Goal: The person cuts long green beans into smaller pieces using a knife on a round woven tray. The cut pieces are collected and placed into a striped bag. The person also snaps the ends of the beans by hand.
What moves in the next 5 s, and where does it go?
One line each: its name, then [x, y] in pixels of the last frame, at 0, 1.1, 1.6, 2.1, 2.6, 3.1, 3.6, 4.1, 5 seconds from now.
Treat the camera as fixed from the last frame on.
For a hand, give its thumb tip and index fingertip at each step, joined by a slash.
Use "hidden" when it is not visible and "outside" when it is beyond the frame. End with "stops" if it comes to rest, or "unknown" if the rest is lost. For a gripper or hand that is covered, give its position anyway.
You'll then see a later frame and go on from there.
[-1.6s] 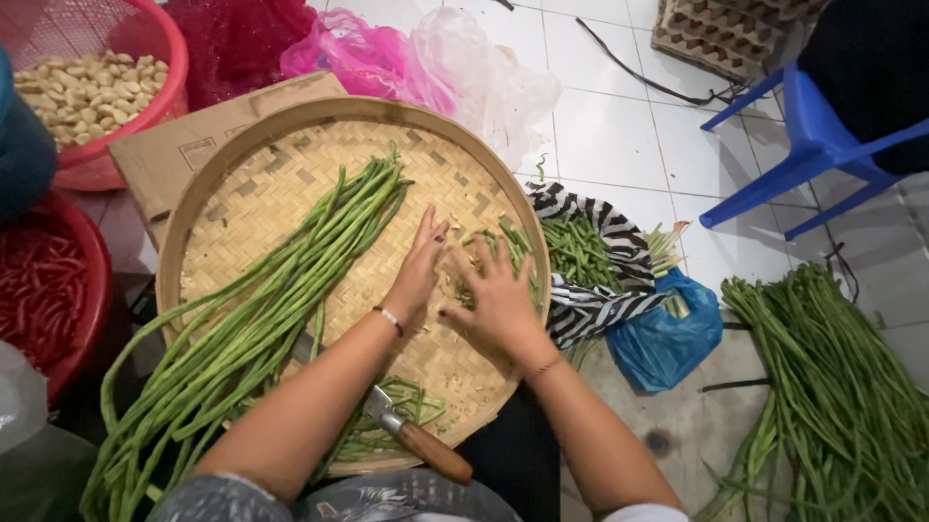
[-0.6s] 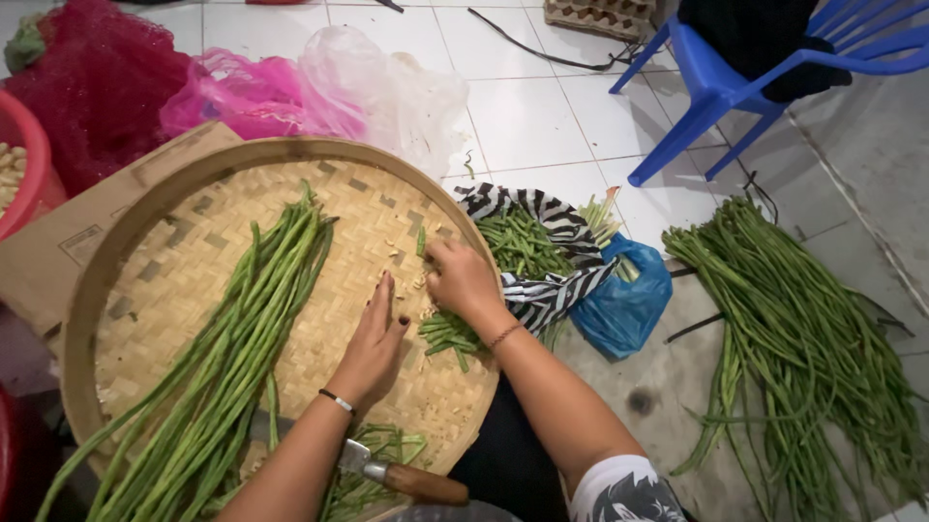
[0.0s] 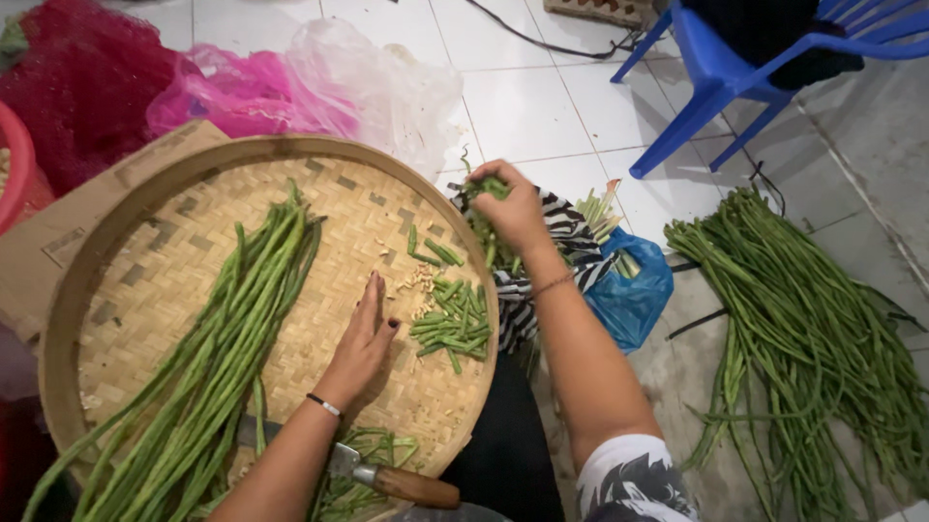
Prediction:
black and white striped bag: [549, 267] [519, 265] [537, 253] [535, 232] [545, 232] [540, 241] [537, 252] stops
cut green bean pieces: [453, 312] [453, 312] [453, 312] [453, 312] [453, 312] [453, 312] [439, 316] [443, 281] [447, 309]
left hand: [395, 321]/[372, 273] [504, 313]/[501, 316] [534, 301]/[541, 291] [551, 320]/[551, 316] [521, 369]/[516, 344] [469, 408]/[475, 372] [375, 429]/[367, 351] [379, 419]/[376, 342] [378, 416]/[374, 346]
right hand: [480, 199]/[476, 182] [552, 238]/[553, 235] [582, 196]/[581, 202] [588, 164]/[585, 128] [500, 251]/[494, 235] [500, 270]/[503, 263] [391, 392]/[388, 316] [393, 297]/[395, 273] [475, 192]/[471, 201]

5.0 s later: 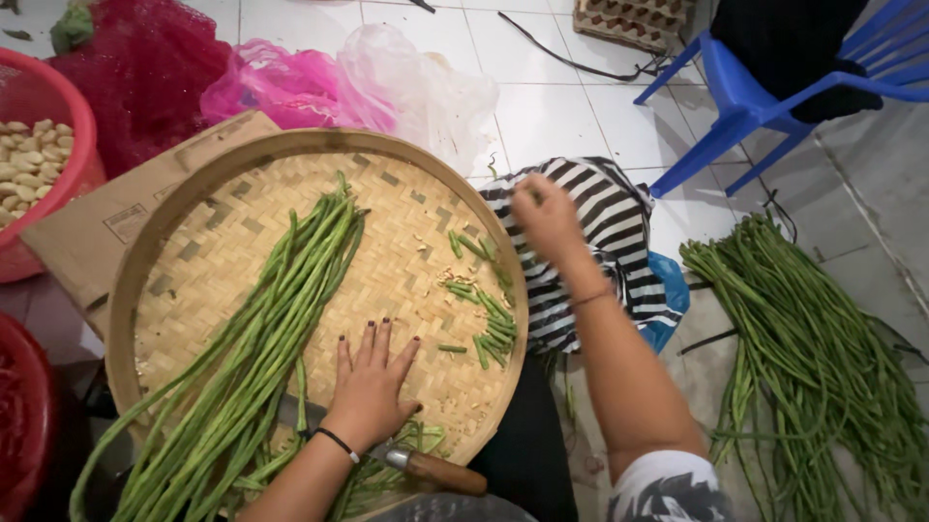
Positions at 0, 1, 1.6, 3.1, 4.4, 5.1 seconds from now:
black and white striped bag: [584, 249] [577, 256] [560, 240] [573, 247] [571, 260] [570, 251]
right hand: [519, 196]/[514, 204] [569, 216]/[575, 215] [532, 270]/[539, 270] [521, 285]/[525, 266] [639, 184]/[625, 197] [460, 245]/[459, 227]

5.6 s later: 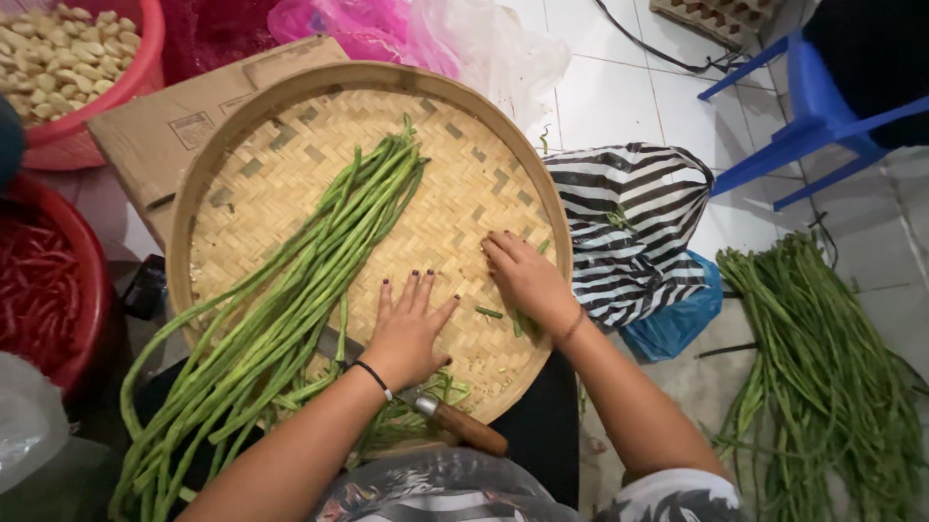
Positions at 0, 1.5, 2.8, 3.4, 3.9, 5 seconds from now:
black and white striped bag: [627, 229] [608, 228] [623, 228] [664, 224] [664, 219] [672, 232]
cut green bean pieces: [520, 297] [569, 269] stops
left hand: [446, 361]/[455, 296] [445, 351]/[453, 287] [537, 312]/[539, 270] [595, 307]/[609, 303] [586, 313]/[614, 306] [577, 309]/[584, 283]
right hand: [492, 271]/[487, 243] [590, 239]/[601, 242] [718, 205]/[700, 195] [793, 163]/[784, 154] [699, 222]/[759, 190] [662, 322]/[668, 308]

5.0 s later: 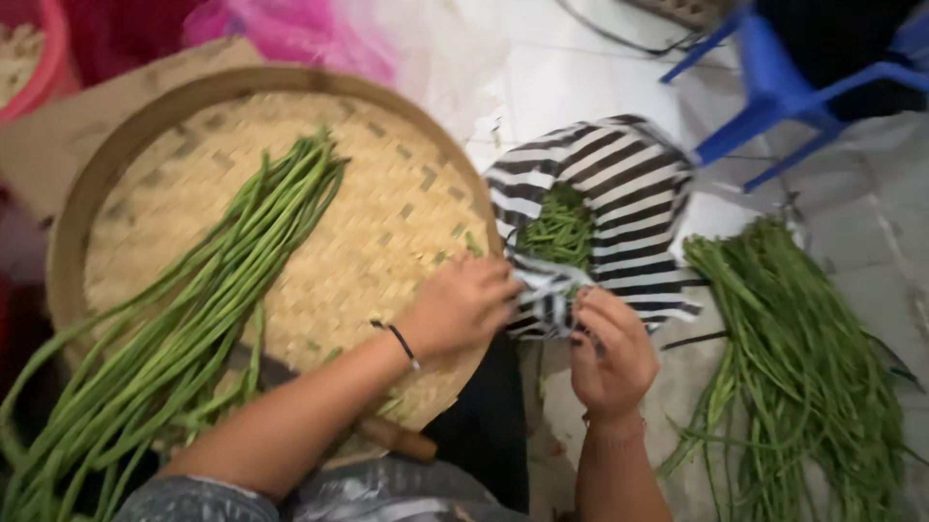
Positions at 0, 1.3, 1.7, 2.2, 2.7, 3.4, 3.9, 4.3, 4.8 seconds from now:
black and white striped bag: [588, 229] [571, 230] [571, 230] [580, 222] [580, 227] [548, 229] stops
cut green bean pieces: [464, 246] [462, 266] [460, 268] [460, 268] [460, 268] [454, 271] [450, 272] [503, 240] [450, 312]
left hand: [504, 311]/[513, 284] [375, 328]/[382, 304] [387, 324]/[382, 320] [419, 303]/[414, 300] [426, 315]/[418, 307] [417, 354]/[403, 278] [415, 346]/[410, 271] [417, 329]/[410, 265] [416, 326]/[410, 266]
right hand: [576, 324]/[581, 309] [490, 260]/[478, 247] [628, 188]/[620, 172] [617, 215]/[617, 212] [513, 278]/[514, 253] [414, 278]/[419, 239] [441, 286]/[437, 279] [502, 232]/[498, 221] [614, 207]/[606, 201]

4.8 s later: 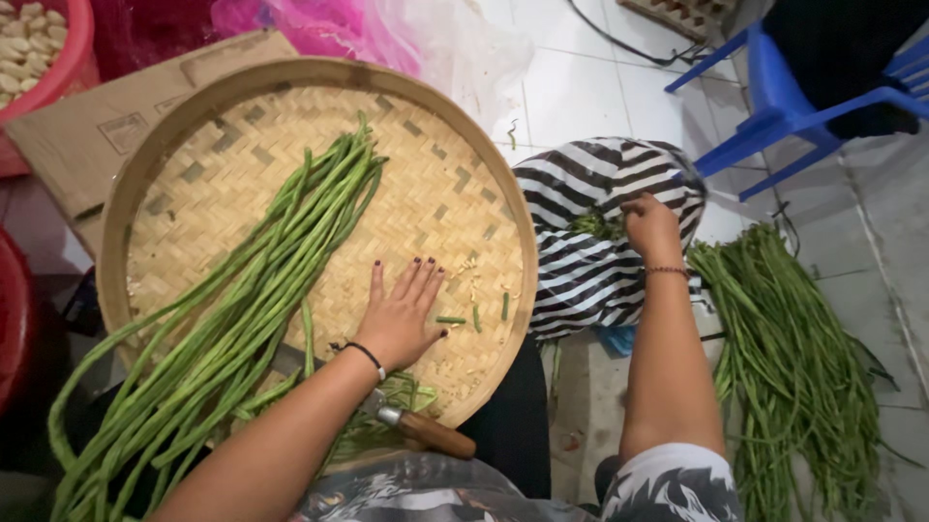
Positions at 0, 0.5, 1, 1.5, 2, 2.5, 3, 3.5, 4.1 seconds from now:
black and white striped bag: [607, 232] [607, 232] [607, 232] [591, 234] [613, 231] [587, 254] [614, 238] [627, 231] [627, 231]
left hand: [443, 330]/[436, 269] [441, 333]/[434, 272] [444, 332]/[437, 270] [442, 330]/[437, 270] [445, 322]/[443, 264] [460, 312]/[461, 263] [459, 325]/[465, 268] [440, 337]/[425, 273] [432, 346]/[430, 301]
right hand: [630, 210]/[622, 204] [456, 286]/[451, 268] [517, 264]/[508, 253] [599, 238]/[600, 241] [565, 273]/[557, 260] [652, 228]/[645, 224] [666, 222]/[672, 196] [565, 267]/[566, 246] [488, 298]/[492, 288]

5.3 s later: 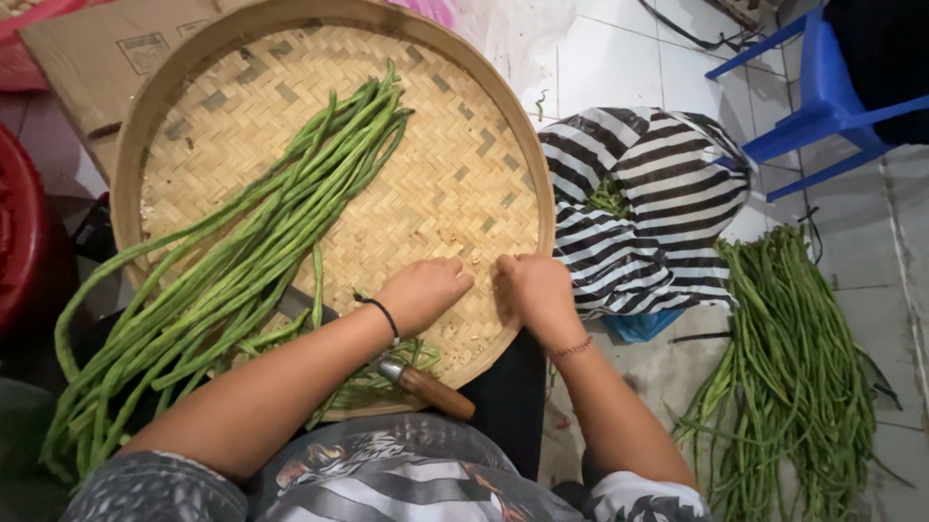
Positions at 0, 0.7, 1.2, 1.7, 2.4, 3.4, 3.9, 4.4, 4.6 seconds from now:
left hand: [452, 294]/[454, 290] [499, 256]/[499, 248] [454, 274]/[450, 275] [459, 274]/[465, 270] [473, 274]/[475, 272] [580, 243]/[582, 239] [429, 218]/[426, 224] [270, 234]/[269, 213] [232, 279]/[225, 252]
right hand: [501, 276]/[510, 275] [546, 242]/[507, 219] [533, 250]/[543, 250] [537, 257]/[541, 258] [514, 270]/[521, 272] [596, 226]/[576, 207] [661, 166]/[681, 148] [458, 247]/[456, 246] [571, 198]/[566, 184]

